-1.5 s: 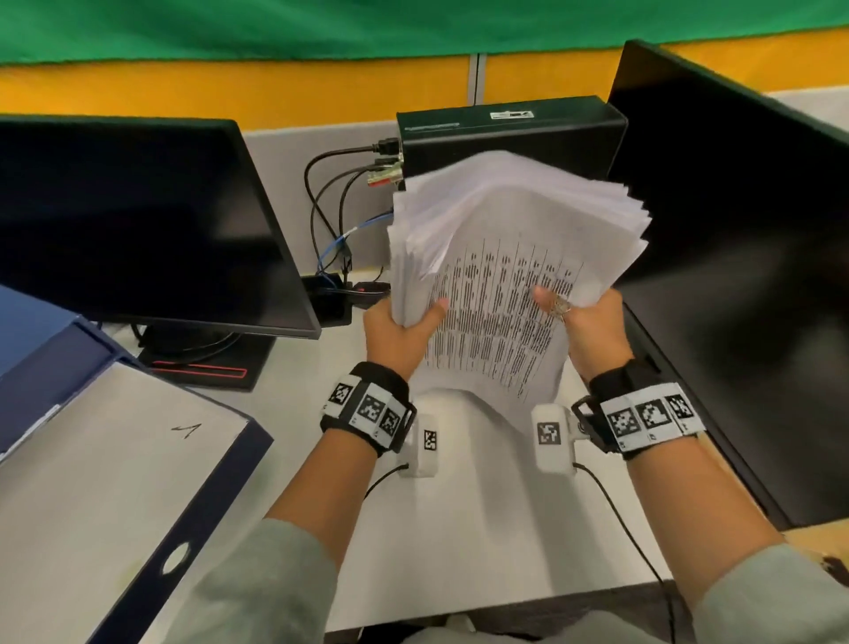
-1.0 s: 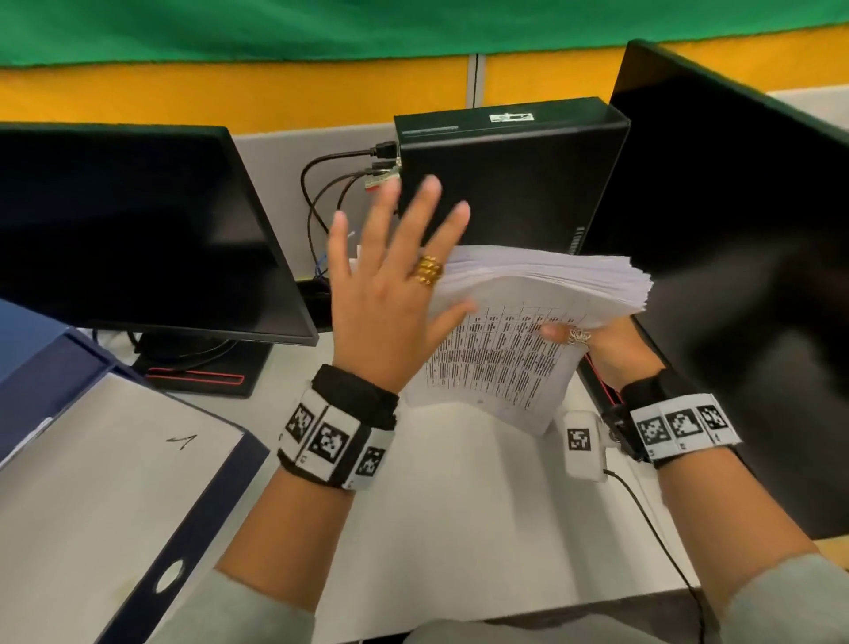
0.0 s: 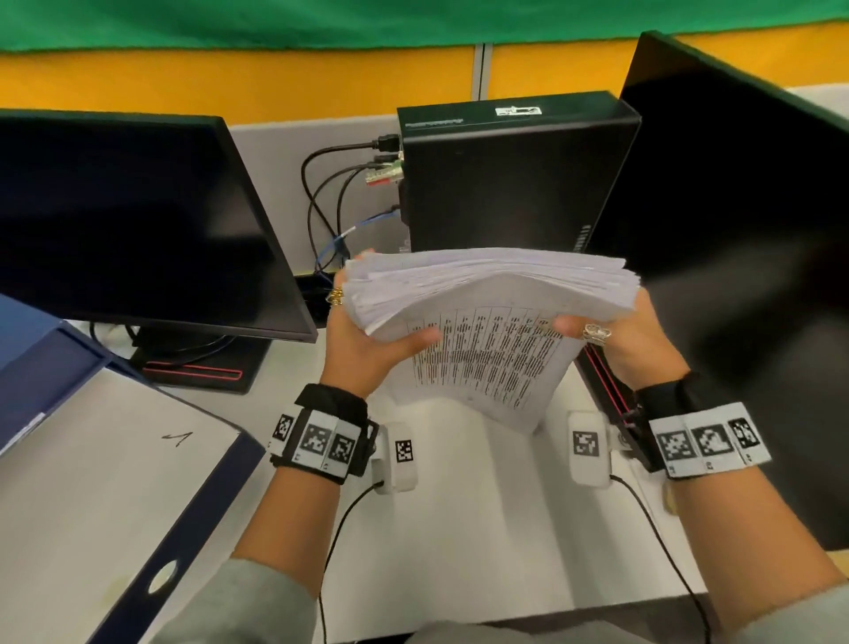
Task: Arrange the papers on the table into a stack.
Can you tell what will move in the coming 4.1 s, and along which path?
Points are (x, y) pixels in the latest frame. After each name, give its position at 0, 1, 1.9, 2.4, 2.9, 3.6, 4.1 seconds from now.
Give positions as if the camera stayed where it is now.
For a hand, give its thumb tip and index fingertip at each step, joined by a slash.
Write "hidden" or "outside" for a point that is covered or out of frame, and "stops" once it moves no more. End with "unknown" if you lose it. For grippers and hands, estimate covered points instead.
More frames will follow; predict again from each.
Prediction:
stack of printed white papers: (486, 329) (506, 325) (469, 345) (486, 362) (484, 387) stops
left hand: (436, 327)/(393, 272) (524, 303)/(515, 246) (371, 352)/(351, 323) (393, 383)/(379, 353) (392, 381)/(368, 364) (395, 397)/(377, 384) (395, 399)/(372, 368)
right hand: (548, 321)/(544, 266) (524, 317)/(549, 272) (551, 348)/(564, 305) (568, 366)/(569, 321) (565, 384)/(562, 345) (546, 402)/(562, 364) (559, 400)/(568, 366)

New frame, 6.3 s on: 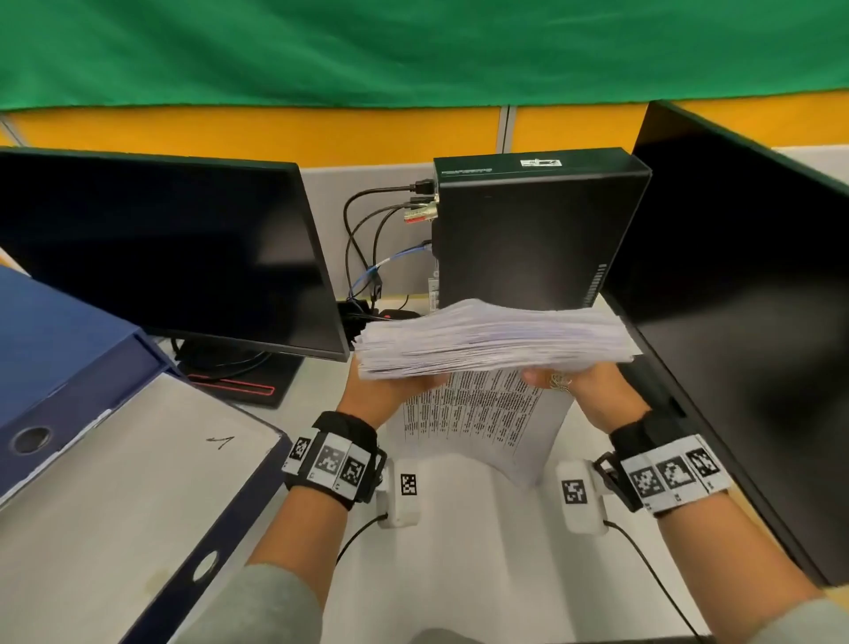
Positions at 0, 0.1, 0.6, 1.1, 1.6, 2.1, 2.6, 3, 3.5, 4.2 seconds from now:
stack of printed white papers: (487, 378) (482, 377) (486, 357) (510, 367) (512, 354) (524, 372) (519, 398) (532, 406) (519, 401) (513, 419)
left hand: (417, 344)/(405, 334) (437, 339)/(420, 316) (449, 347)/(407, 322) (475, 399)/(451, 370) (463, 409)/(448, 395) (467, 425)/(451, 408) (472, 409)/(423, 368) (467, 370)/(446, 348) (395, 321)/(398, 292) (467, 371)/(389, 303)
right hand: (525, 372)/(522, 338) (521, 367)/(522, 324) (503, 364)/(516, 340) (522, 393)/(528, 374) (529, 413)/(536, 401) (530, 437)/(545, 411) (527, 459)/(542, 422) (620, 387)/(608, 338) (621, 326)/(622, 372) (621, 321)/(608, 340)

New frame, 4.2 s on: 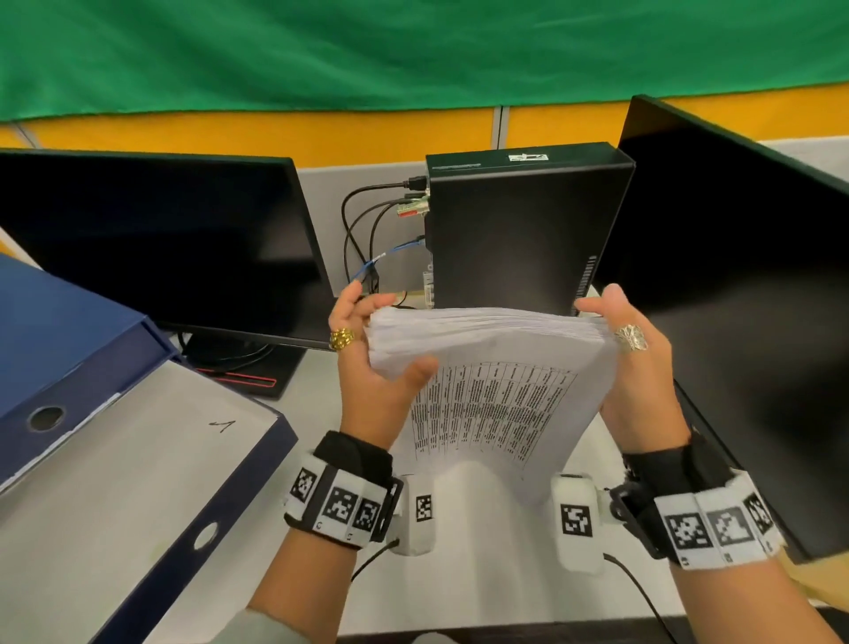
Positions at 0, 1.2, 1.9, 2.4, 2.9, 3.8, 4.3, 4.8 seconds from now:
stack of printed white papers: (491, 389) (498, 392) (495, 405) (491, 374) (542, 393) (487, 421) stops
left hand: (443, 340)/(375, 282) (442, 355)/(430, 342) (440, 402)/(424, 366) (406, 371)/(294, 271) (484, 371)/(472, 336) (400, 405)/(390, 383) unknown
right hand: (595, 299)/(582, 315) (545, 367)/(535, 342) (536, 404)/(533, 362) (539, 368)/(533, 348) (530, 382)/(510, 374) (568, 398)/(574, 372) unknown

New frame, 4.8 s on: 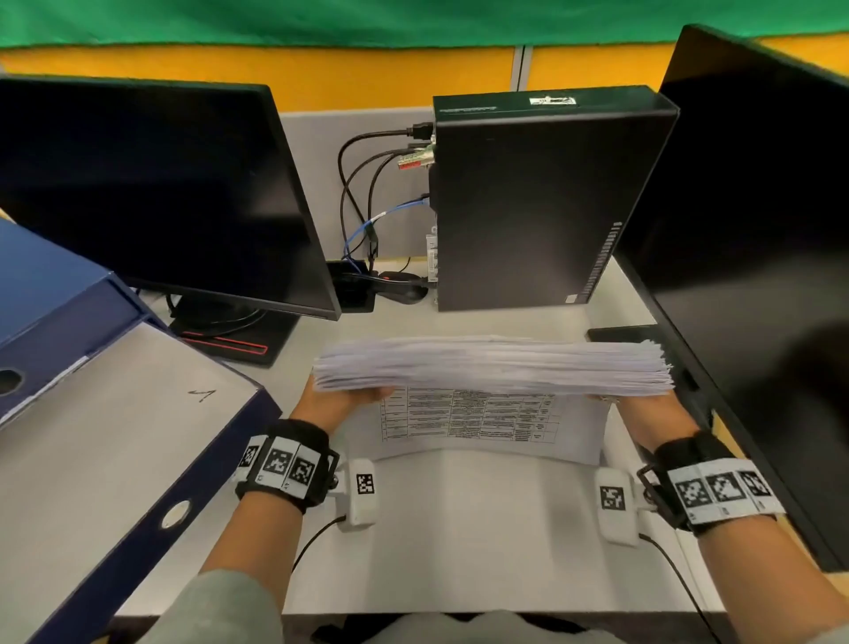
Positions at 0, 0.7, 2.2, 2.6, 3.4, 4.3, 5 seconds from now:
stack of printed white papers: (488, 394) (477, 387) (537, 342) (479, 333) (482, 325) (480, 324) (486, 318)
left hand: (379, 383)/(372, 356) (384, 369)/(363, 348) (499, 326)/(475, 245) (435, 311)/(427, 265) (393, 273)/(382, 243) (393, 268)/(330, 222) (383, 275)/(377, 263)
right hand: (603, 375)/(598, 350) (577, 378)/(574, 348) (499, 289)/(512, 301) (516, 302)/(546, 261) (543, 291)/(545, 259) (544, 294)/(538, 265) (610, 270)/(604, 245)

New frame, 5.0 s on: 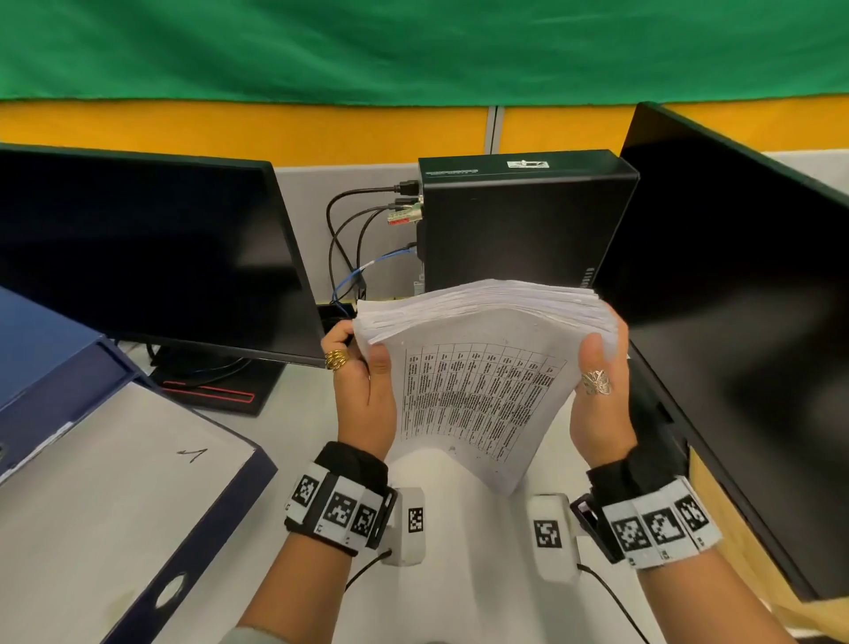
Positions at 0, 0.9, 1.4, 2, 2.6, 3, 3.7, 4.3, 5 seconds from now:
stack of printed white papers: (482, 376) (484, 386) (487, 388) (495, 383) (491, 380) (487, 366) (492, 367) (487, 398) (493, 416)
left hand: (381, 336)/(376, 325) (369, 345)/(380, 310) (380, 321)/(363, 288) (433, 344)/(418, 320) (447, 385)/(394, 353) (458, 360)/(443, 342) (446, 378)/(453, 391) (448, 417)/(432, 401) (433, 454)/(427, 420)
right hand: (595, 336)/(584, 302) (607, 294)/(563, 328) (603, 305)/(587, 344) (544, 348)/(567, 313) (521, 371)/(561, 325) (508, 359)/(522, 342) (508, 380)/(519, 372) (509, 420)/(522, 391) (520, 450)/(515, 399)

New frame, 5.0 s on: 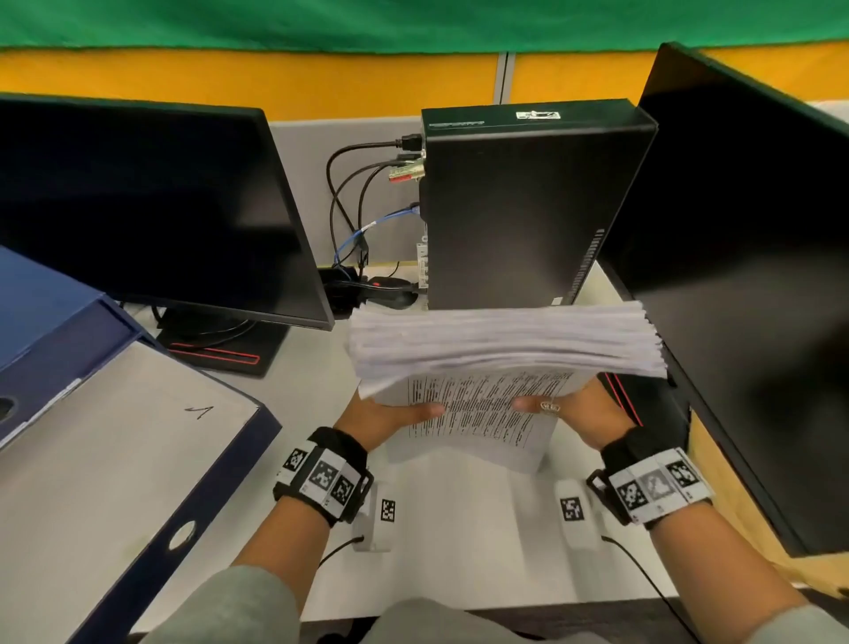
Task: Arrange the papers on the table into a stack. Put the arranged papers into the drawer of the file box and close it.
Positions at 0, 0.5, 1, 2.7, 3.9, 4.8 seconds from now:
stack of printed white papers: (494, 377) (492, 382) (491, 383) (246, 493) (145, 453) (155, 462)
left hand: (434, 414)/(428, 381) (436, 413)/(431, 381) (438, 404)/(431, 377) (74, 624)/(37, 578) outside/(6, 532) unknown
right hand: (520, 409)/(516, 361) (515, 408)/(513, 363) (512, 406)/(510, 367) (194, 444)/(206, 396) (192, 413)/(187, 422) unknown

